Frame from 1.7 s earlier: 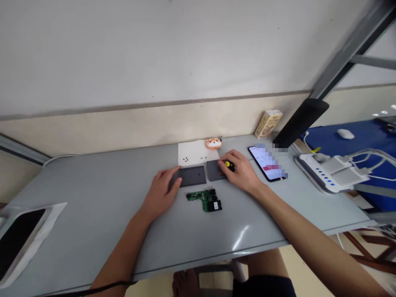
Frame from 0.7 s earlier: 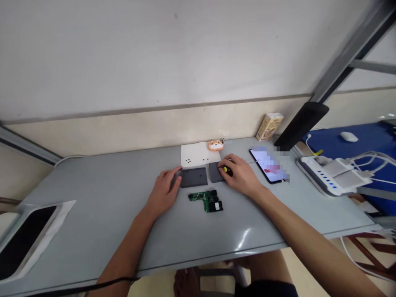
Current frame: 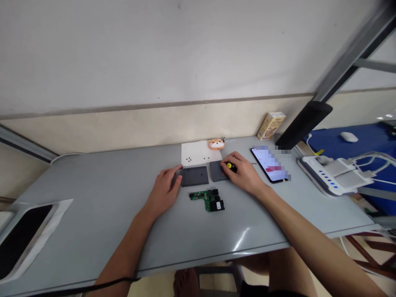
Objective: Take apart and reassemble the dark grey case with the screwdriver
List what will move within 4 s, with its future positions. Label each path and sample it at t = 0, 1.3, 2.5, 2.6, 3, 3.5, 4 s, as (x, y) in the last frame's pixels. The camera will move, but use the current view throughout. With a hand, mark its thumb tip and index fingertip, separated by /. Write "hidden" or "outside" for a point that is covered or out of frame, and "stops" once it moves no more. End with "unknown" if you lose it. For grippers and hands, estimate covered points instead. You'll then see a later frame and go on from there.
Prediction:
black and yellow screwdriver: (232, 167) (230, 170) (216, 162) (214, 166) (214, 177) stops
green circuit board: (210, 200) (210, 200) (200, 158) (200, 161) (199, 173) stops
right hand: (225, 165)/(222, 166) (225, 168)/(220, 166) (204, 171)/(204, 161) (203, 171)/(204, 162) (204, 181)/(204, 173) (200, 183)/(201, 174) (200, 184)/(200, 176)

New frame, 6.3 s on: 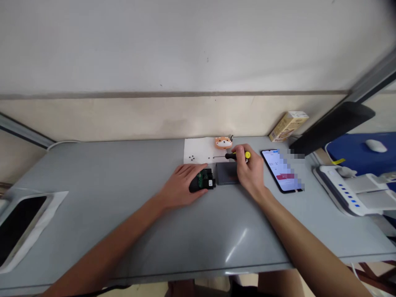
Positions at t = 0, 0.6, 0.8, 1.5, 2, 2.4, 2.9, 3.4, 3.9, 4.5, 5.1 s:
black and yellow screwdriver: (231, 156) (234, 154) (234, 156) (229, 161) (231, 161) (230, 162) (232, 160) (233, 160) (233, 160) (234, 160) (231, 168)
left hand: (206, 188)/(207, 166) (206, 187)/(208, 168) (205, 185)/(204, 169) (199, 170)/(202, 171) (199, 171)/(202, 173) (201, 172)/(203, 173) (206, 191)/(206, 166) (201, 181)/(203, 166) (189, 174)/(190, 175) (197, 176)/(196, 166) (206, 187)/(208, 172)
right hand: (238, 147)/(232, 154) (255, 141)/(238, 151) (254, 141)/(239, 151) (247, 143)/(233, 156) (250, 144)/(234, 155) (249, 144)/(234, 156) (248, 143)/(235, 155) (251, 142)/(236, 154) (252, 143)/(236, 155) (250, 142)/(237, 155) (242, 151)/(233, 165)

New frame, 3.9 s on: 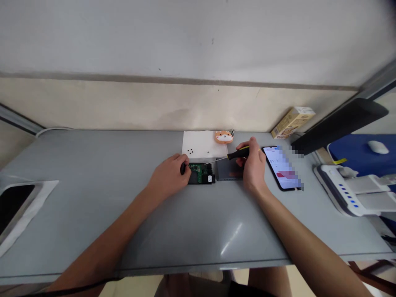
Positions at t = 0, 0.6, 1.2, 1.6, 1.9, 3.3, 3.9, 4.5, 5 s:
black and yellow screwdriver: (234, 155) (235, 156) (232, 163) (229, 166) (228, 167) (216, 157) (215, 149) (219, 151) (219, 151)
left hand: (186, 168)/(188, 169) (195, 170)/(195, 160) (204, 182)/(206, 167) (204, 182)/(206, 167) (203, 182)/(206, 167) (203, 181)/(205, 174) stops
right hand: (255, 137)/(237, 150) (254, 137)/(238, 151) (245, 145)/(233, 160) (238, 151)/(229, 163) (238, 152)/(229, 165) (214, 140)/(217, 156) (227, 131)/(214, 136) (230, 130)/(224, 138) (232, 130)/(224, 140)

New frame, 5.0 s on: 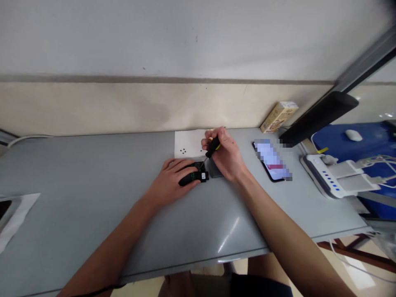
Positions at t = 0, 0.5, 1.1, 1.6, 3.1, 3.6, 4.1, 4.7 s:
black and yellow screwdriver: (211, 148) (209, 149) (211, 150) (235, 129) (210, 144) (207, 146) (203, 148) (199, 152)
left hand: (197, 180)/(199, 172) (197, 180)/(198, 172) (197, 180)/(199, 173) (196, 180)/(198, 173) (184, 164)/(186, 163) (183, 165)/(186, 162) (172, 162)/(179, 162) (177, 166)/(183, 166)
right hand: (222, 127)/(214, 137) (217, 130)/(214, 139) (217, 132)/(217, 141) (245, 120)/(241, 120) (223, 128)/(217, 133) (219, 131)/(215, 135) (209, 138)/(209, 139) (201, 141)/(202, 142)

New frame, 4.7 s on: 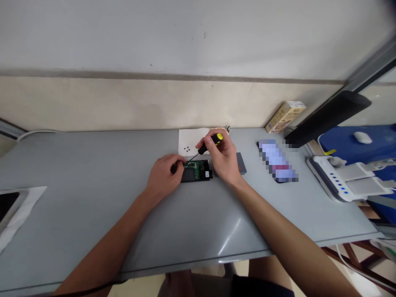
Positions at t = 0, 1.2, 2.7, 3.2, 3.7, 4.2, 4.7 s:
black and yellow screwdriver: (204, 148) (191, 144) (192, 145) (194, 144) (194, 145) (195, 142) (198, 140)
right hand: (207, 138)/(207, 139) (197, 126)/(190, 136) (196, 126)/(191, 136) (201, 124)/(191, 128) (198, 124)/(191, 127) (203, 121)/(193, 131) (208, 119)/(195, 129)

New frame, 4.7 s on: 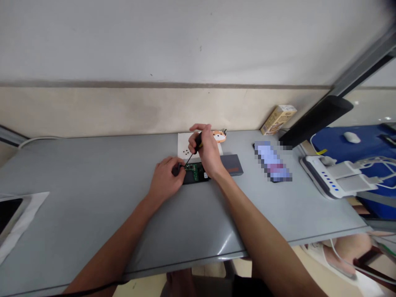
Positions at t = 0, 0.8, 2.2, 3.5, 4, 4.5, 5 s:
black and yellow screwdriver: (197, 144) (195, 147) (199, 144) (239, 127) (306, 118) (284, 128) (242, 162)
left hand: (182, 169)/(185, 166) (182, 169)/(185, 166) (182, 168)/(185, 165) (184, 171)/(186, 165) (182, 184)/(181, 160) (182, 182)/(182, 160) (186, 185)/(186, 163)
right hand: (205, 124)/(194, 133) (199, 128)/(197, 135) (211, 123)/(192, 130) (228, 115)/(221, 112) (338, 86)/(357, 60) (269, 126)/(257, 119) (233, 174)/(226, 159)

